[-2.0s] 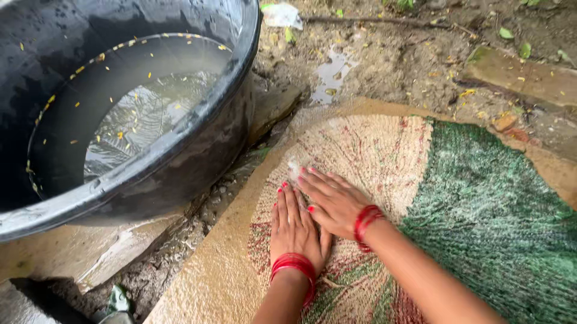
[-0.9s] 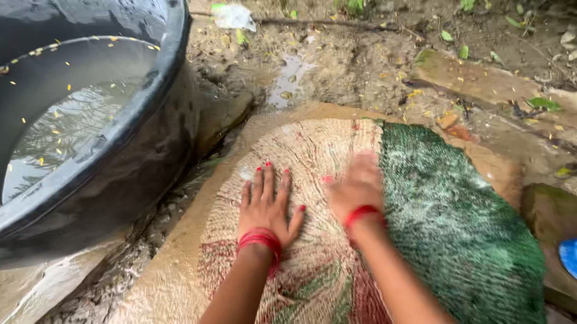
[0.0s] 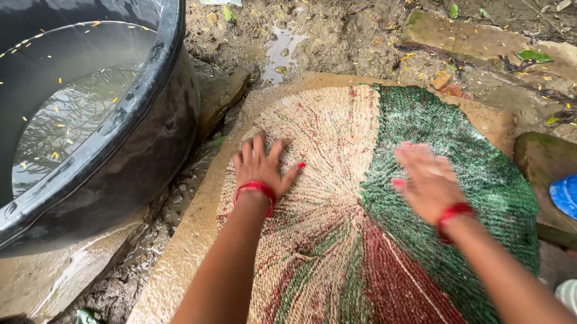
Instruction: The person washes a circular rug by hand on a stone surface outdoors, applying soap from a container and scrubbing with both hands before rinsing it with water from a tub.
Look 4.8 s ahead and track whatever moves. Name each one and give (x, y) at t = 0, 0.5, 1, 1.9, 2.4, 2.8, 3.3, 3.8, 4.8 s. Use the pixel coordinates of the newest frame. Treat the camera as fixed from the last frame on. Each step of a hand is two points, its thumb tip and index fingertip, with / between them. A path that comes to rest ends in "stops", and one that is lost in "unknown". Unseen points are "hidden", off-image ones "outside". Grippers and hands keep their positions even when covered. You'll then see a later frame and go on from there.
left hand: (301, 169)/(284, 145) (293, 158)/(280, 127) (291, 160)/(279, 129) (290, 157)/(280, 127) (290, 156)/(279, 126) (288, 155)/(278, 126) (294, 155)/(283, 125) stops
right hand: (394, 181)/(400, 147) (301, 184)/(309, 147) (306, 175)/(326, 145) (397, 127)/(420, 104) (366, 148)/(387, 114) (304, 168)/(321, 137) (313, 130)/(332, 104) (343, 114)/(369, 89) (360, 167)/(368, 133)

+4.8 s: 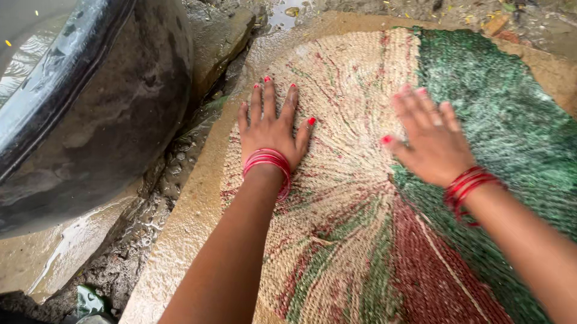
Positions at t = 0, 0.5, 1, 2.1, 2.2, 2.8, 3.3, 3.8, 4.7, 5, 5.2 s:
left hand: (311, 121)/(294, 85) (306, 119)/(294, 81) (307, 118)/(296, 79) (308, 117)/(298, 81) (307, 118)/(297, 81) (305, 115)/(294, 80) (304, 117)/(295, 83) (332, 135)/(305, 100) (388, 223)/(391, 172) (367, 137)/(369, 100) (387, 214)/(364, 168)
right hand: (388, 134)/(400, 92) (348, 123)/(354, 83) (345, 71)/(369, 35) (364, 84)/(403, 50) (352, 83)/(388, 50) (359, 84)/(394, 47) (392, 115)/(432, 72) (437, 178)/(472, 137) (445, 190)/(484, 158) stops

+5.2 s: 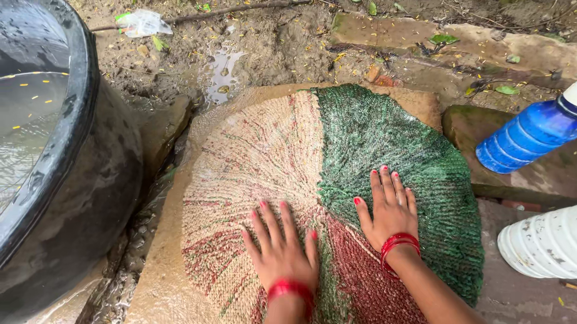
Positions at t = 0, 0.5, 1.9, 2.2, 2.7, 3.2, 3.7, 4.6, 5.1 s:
left hand: (313, 229)/(283, 198) (284, 181)/(267, 155) (287, 168)/(253, 147) (232, 139)/(201, 121) (251, 203)/(216, 180) (260, 151)/(230, 128) (269, 161)/(243, 135) (288, 140)/(258, 118) (282, 161)/(258, 134)
right hand: (359, 199)/(377, 170) (356, 198)/(373, 170) (308, 169)/(323, 132) (308, 167)/(325, 131) (306, 168)/(336, 135) (307, 170)/(334, 135) stops

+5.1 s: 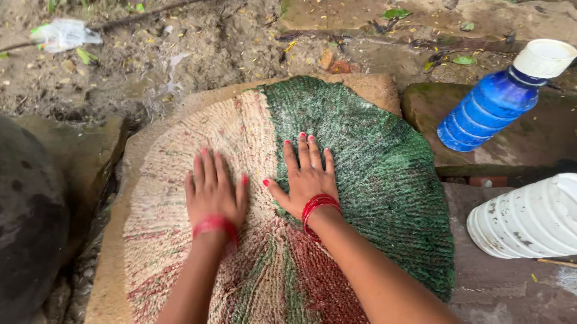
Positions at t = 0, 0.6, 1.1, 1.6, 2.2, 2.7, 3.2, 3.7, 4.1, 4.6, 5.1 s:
left hand: (243, 177)/(214, 152) (257, 225)/(223, 194) (253, 209)/(222, 181) (242, 150)/(217, 128) (243, 151)/(216, 127) (248, 239)/(217, 207) (235, 169)/(209, 145) (236, 158)/(206, 134) (256, 223)/(226, 193) (233, 135)/(209, 111) (255, 220)/(252, 184)

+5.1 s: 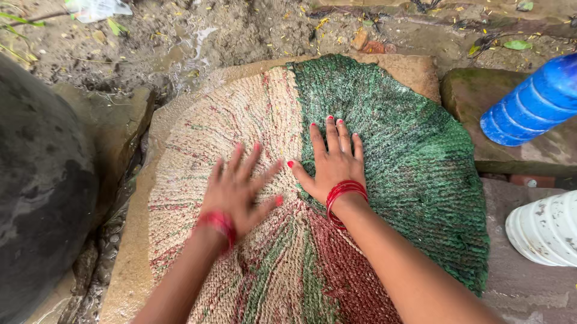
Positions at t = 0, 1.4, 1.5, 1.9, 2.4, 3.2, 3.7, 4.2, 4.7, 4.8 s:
white ribbed plastic container: (546, 229) (546, 229) (546, 229) (546, 229) (546, 229) (546, 229) (546, 229) (546, 229) (471, 233) (467, 261)
left hand: (279, 197)/(277, 161) (285, 186)/(252, 159) (285, 183)/(252, 158) (289, 187)/(274, 153) (303, 185)/(267, 143) (300, 184)/(264, 146) (303, 180)/(265, 143) (317, 177)/(281, 144) (351, 157)/(358, 166) (345, 157)/(353, 169)
right hand: (296, 163)/(316, 124) (330, 207)/(360, 168) (349, 188)/(383, 154) (340, 167)/(365, 132) (350, 109)/(379, 75) (330, 133)/(358, 94) (344, 132)/(370, 94) (421, 219)/(453, 173) (494, 235)/(487, 207) (449, 259)/(443, 225)

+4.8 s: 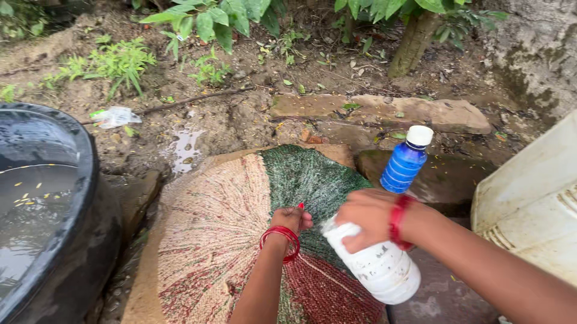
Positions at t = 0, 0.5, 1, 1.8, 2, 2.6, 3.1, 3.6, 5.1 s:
white ribbed plastic container: (373, 258) (320, 227) (254, 234) (425, 225) (429, 244) stops
left hand: (301, 209)/(307, 218) (295, 194)/(316, 171) (271, 186)/(282, 201) (304, 255)/(301, 225) (278, 243)/(268, 215) (219, 222)/(189, 208) (219, 216)/(194, 217) (216, 213)/(195, 194) (214, 213)/(188, 197)
right hand: (350, 244)/(348, 229) (319, 182)/(323, 190) (292, 182)/(267, 194) (410, 214)/(451, 187) (337, 214)/(361, 191) (287, 205)/(312, 191) (287, 179)/(303, 161) (273, 170)/(280, 150) (221, 194)/(227, 171)

